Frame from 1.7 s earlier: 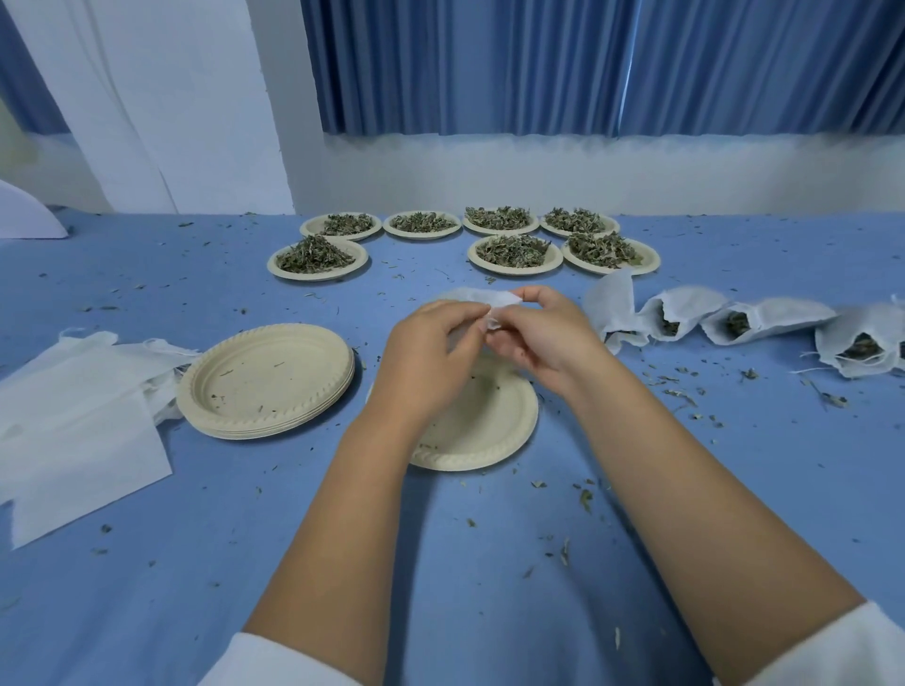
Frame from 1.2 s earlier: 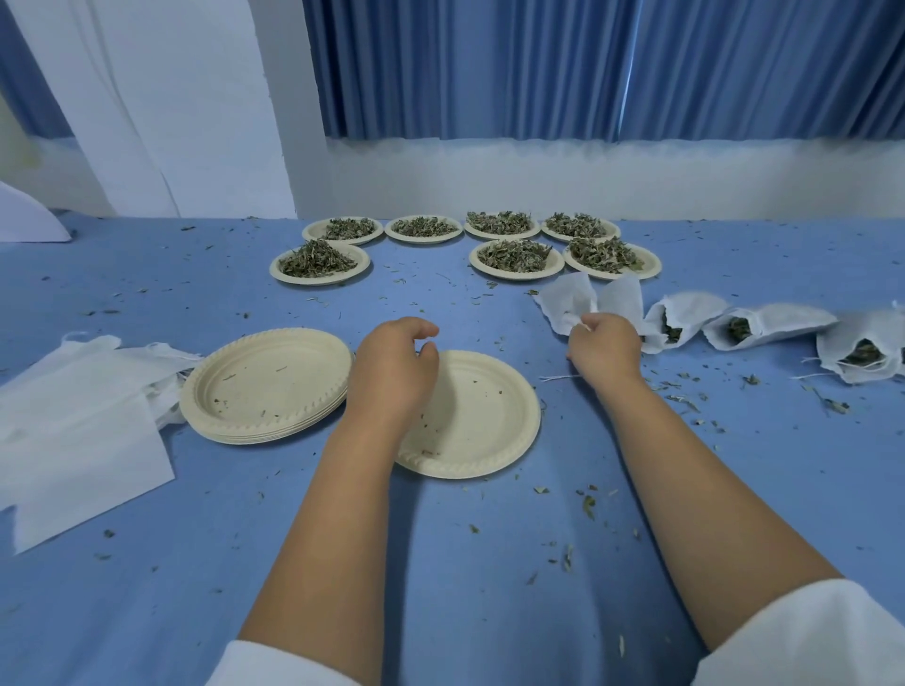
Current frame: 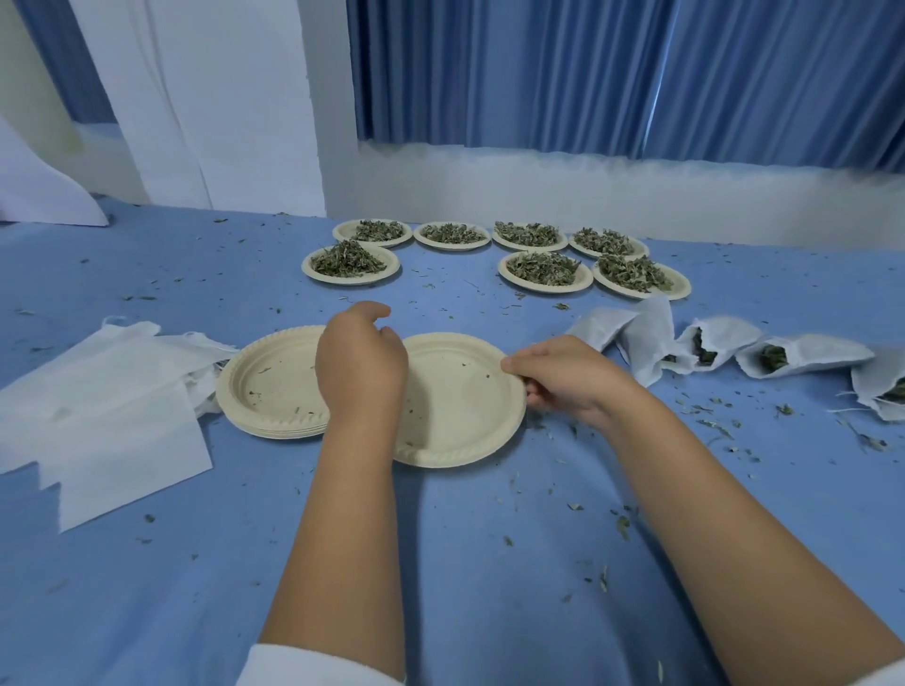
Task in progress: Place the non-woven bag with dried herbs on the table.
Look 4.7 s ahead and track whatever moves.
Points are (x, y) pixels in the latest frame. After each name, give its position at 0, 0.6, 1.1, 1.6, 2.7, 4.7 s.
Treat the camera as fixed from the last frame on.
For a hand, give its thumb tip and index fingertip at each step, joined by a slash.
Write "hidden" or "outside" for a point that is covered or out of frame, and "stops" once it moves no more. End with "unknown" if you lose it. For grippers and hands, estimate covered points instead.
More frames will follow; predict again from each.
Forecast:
filled white non-woven bag: (600, 330) (600, 330) (600, 330) (630, 333) (628, 341) (628, 341)
filled white non-woven bag: (649, 337) (649, 337) (649, 337) (684, 340) stops
empty paper plate: (445, 399) (374, 357) (280, 345) stops
paper plate of dried herbs: (544, 272) (544, 272) (544, 272) (544, 272) (517, 286) (483, 388)
left hand: (368, 327)/(370, 300) (343, 297)/(350, 280) (389, 328)/(396, 313) (455, 344)/(467, 336) (430, 331)/(447, 327) unknown
right hand: (502, 363)/(500, 379) (420, 355)/(412, 349) (494, 339)/(478, 318) (583, 359)/(579, 368) (496, 314)/(498, 320) (160, 365)/(157, 363)

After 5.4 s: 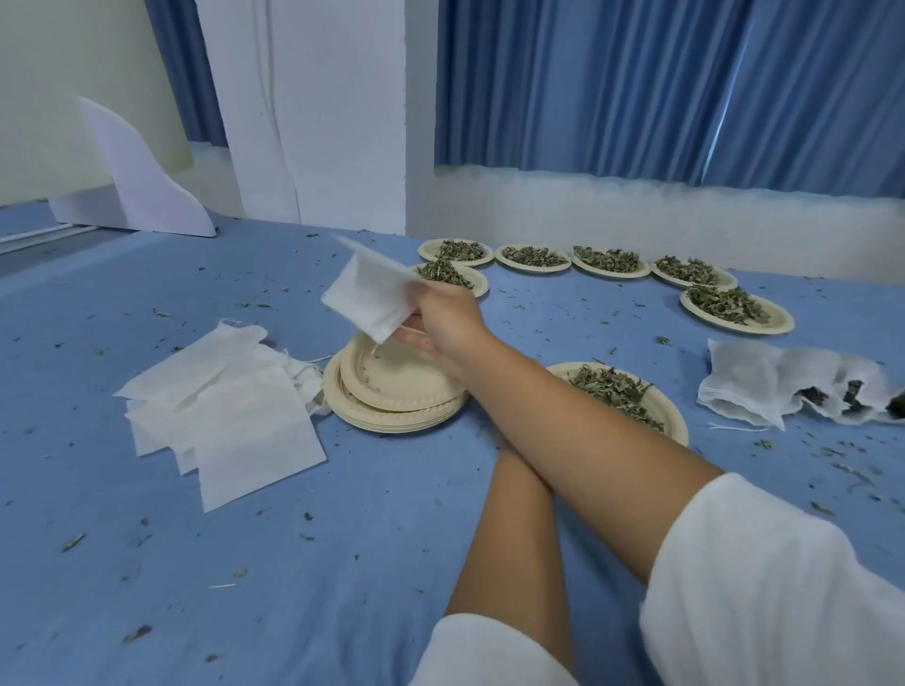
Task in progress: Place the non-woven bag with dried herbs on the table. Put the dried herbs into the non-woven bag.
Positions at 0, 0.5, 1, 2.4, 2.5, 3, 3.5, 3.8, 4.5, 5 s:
white non-woven drawstring bag: (373, 290) (570, 292) (571, 333) (597, 340) (585, 337) (566, 342) (569, 357) (568, 355) (582, 367) (580, 371)
clump of dried herbs: hidden hidden hidden hidden hidden hidden (587, 399) (602, 378) (612, 343) (600, 357)
right hand: (411, 300)/(393, 295) (589, 323)/(587, 325) (567, 338)/(564, 337) (588, 350)/(585, 350) (594, 345)/(593, 337) (595, 356)/(598, 366) (585, 409)/(577, 383) (597, 374)/(596, 359) (607, 336)/(612, 335) (597, 356)/(596, 351)

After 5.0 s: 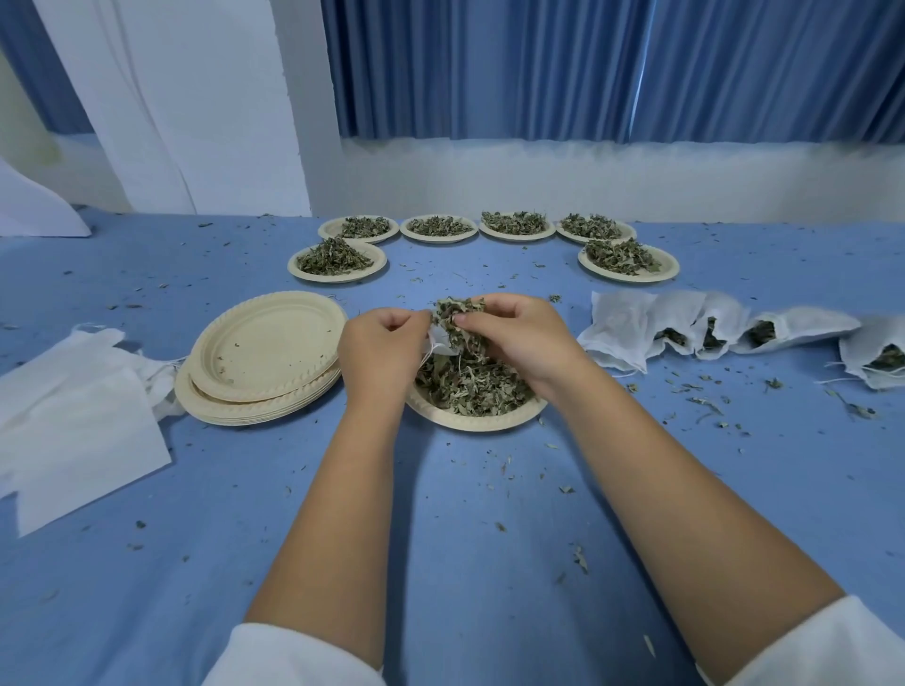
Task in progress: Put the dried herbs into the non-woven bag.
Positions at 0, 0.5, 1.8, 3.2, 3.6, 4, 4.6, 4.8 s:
white non-woven drawstring bag: (437, 338) (449, 348) (445, 336) (451, 337) (451, 339) (471, 334) (431, 325) (431, 325)
left hand: (425, 310)/(433, 332) (451, 311)/(453, 322) (433, 304)/(442, 307) (436, 315)/(443, 319) (439, 311)/(446, 318) (458, 315)/(468, 320) (399, 300)/(404, 304) (398, 302)/(402, 305)
right hand: (453, 321)/(453, 316) (462, 339)/(452, 335) (453, 326)/(461, 311) (455, 330)/(463, 324) (453, 335)/(457, 321) (459, 339)/(458, 327) (461, 388)/(465, 359) (464, 389)/(463, 369)

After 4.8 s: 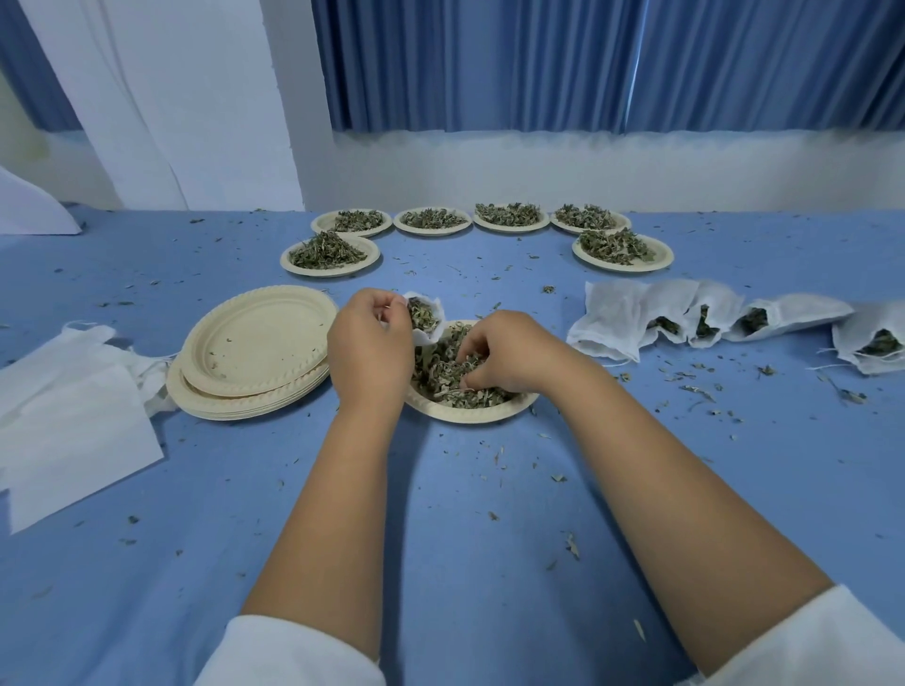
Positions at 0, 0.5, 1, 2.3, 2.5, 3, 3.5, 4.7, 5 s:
white non-woven drawstring bag: (423, 317) (421, 314) (426, 318) (440, 340) (442, 337) (442, 334) (444, 328) (426, 319) (424, 319)
clump of dried herbs: (464, 365) (481, 331) (478, 306) (451, 328) (446, 324) hidden hidden hidden hidden
left hand: (389, 294)/(394, 297) (389, 293)/(391, 297) (396, 295)/(398, 299) (426, 309)/(438, 313) (428, 304)/(440, 307) (427, 305)/(438, 311) (421, 298)/(427, 302) (392, 297)/(398, 300) (388, 297)/(393, 300)
right hand: (457, 381)/(456, 361) (458, 327)/(460, 305) (469, 297)/(474, 280) (447, 316)/(438, 316) (446, 323)/(443, 310) (438, 325)/(441, 328) (448, 312)/(450, 319) (432, 372)/(438, 336) (443, 377)/(435, 349)

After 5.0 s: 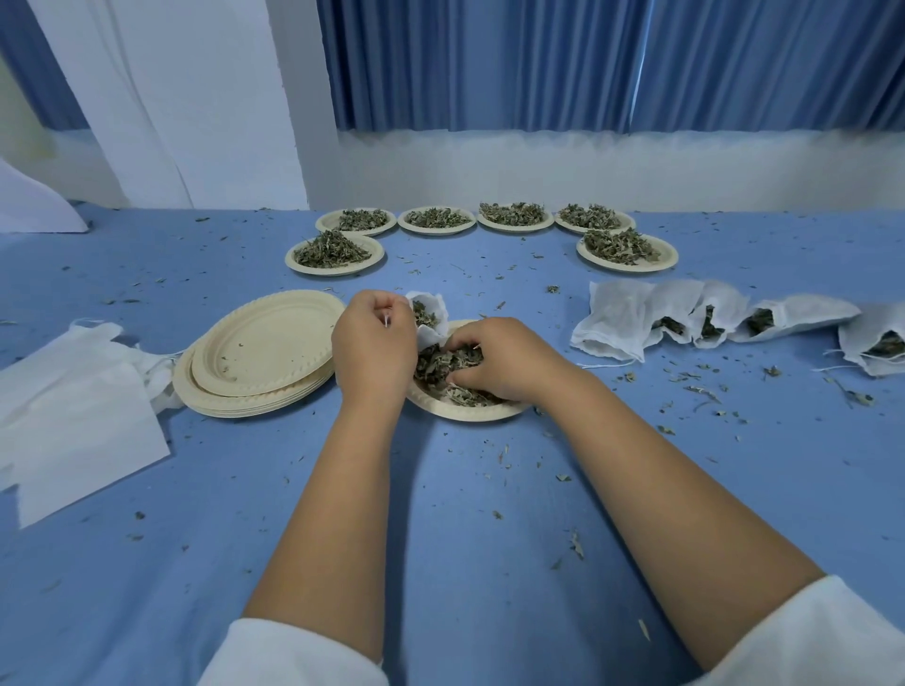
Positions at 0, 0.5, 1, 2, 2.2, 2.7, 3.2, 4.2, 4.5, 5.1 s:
white non-woven drawstring bag: (428, 318) (417, 315) (436, 322) (442, 331) (442, 333) (447, 331) (443, 322) (432, 318) stops
clump of dried herbs: (460, 361) (451, 340) (460, 287) (446, 327) hidden hidden hidden hidden hidden hidden
left hand: (393, 296)/(398, 299) (383, 293)/(387, 296) (406, 298)/(411, 302) (425, 304)/(435, 309) (424, 303)/(435, 307) (432, 298)/(442, 303) (418, 292)/(429, 297) (397, 292)/(406, 297) stops
right hand: (447, 376)/(440, 348) (449, 340)/(453, 321) (457, 287)/(469, 271) (450, 335)/(438, 321) (448, 324)/(438, 326) (454, 323)/(439, 317) (445, 314)/(454, 296) (456, 321)/(468, 340) (469, 359)/(470, 348) (461, 358)/(464, 343)

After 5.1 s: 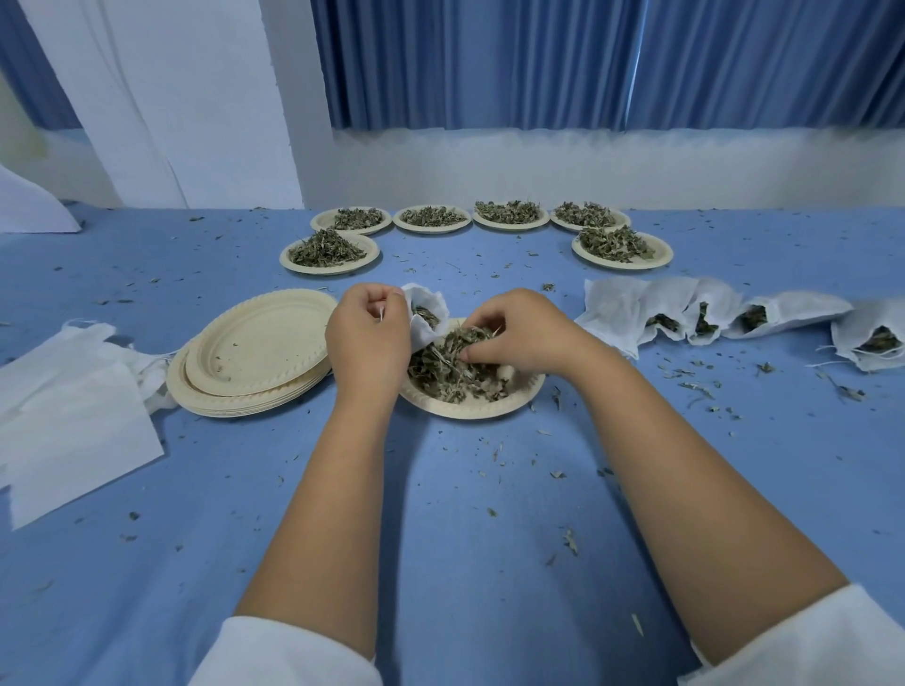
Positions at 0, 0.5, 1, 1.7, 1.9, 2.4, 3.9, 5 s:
white non-woven drawstring bag: (426, 314) (431, 317) (431, 316) (441, 318) (447, 324) (452, 338) (451, 340) (445, 335)
clump of dried herbs: (471, 344) (478, 281) (496, 288) (498, 294) (484, 302) (468, 306) (461, 328) hidden
left hand: (390, 288)/(397, 293) (398, 292)/(406, 295) (396, 290)/(404, 292) (413, 289)/(419, 291) (426, 293)/(434, 297) (433, 298)/(442, 302) (438, 304)/(444, 309) (431, 299)/(439, 304)
right hand: (456, 356)/(459, 341) (470, 289)/(473, 276) (495, 292)/(508, 290) (499, 296)/(504, 295) (485, 304)/(490, 303) (464, 309)/(474, 306) (452, 307)/(457, 317) (445, 329)/(450, 323)

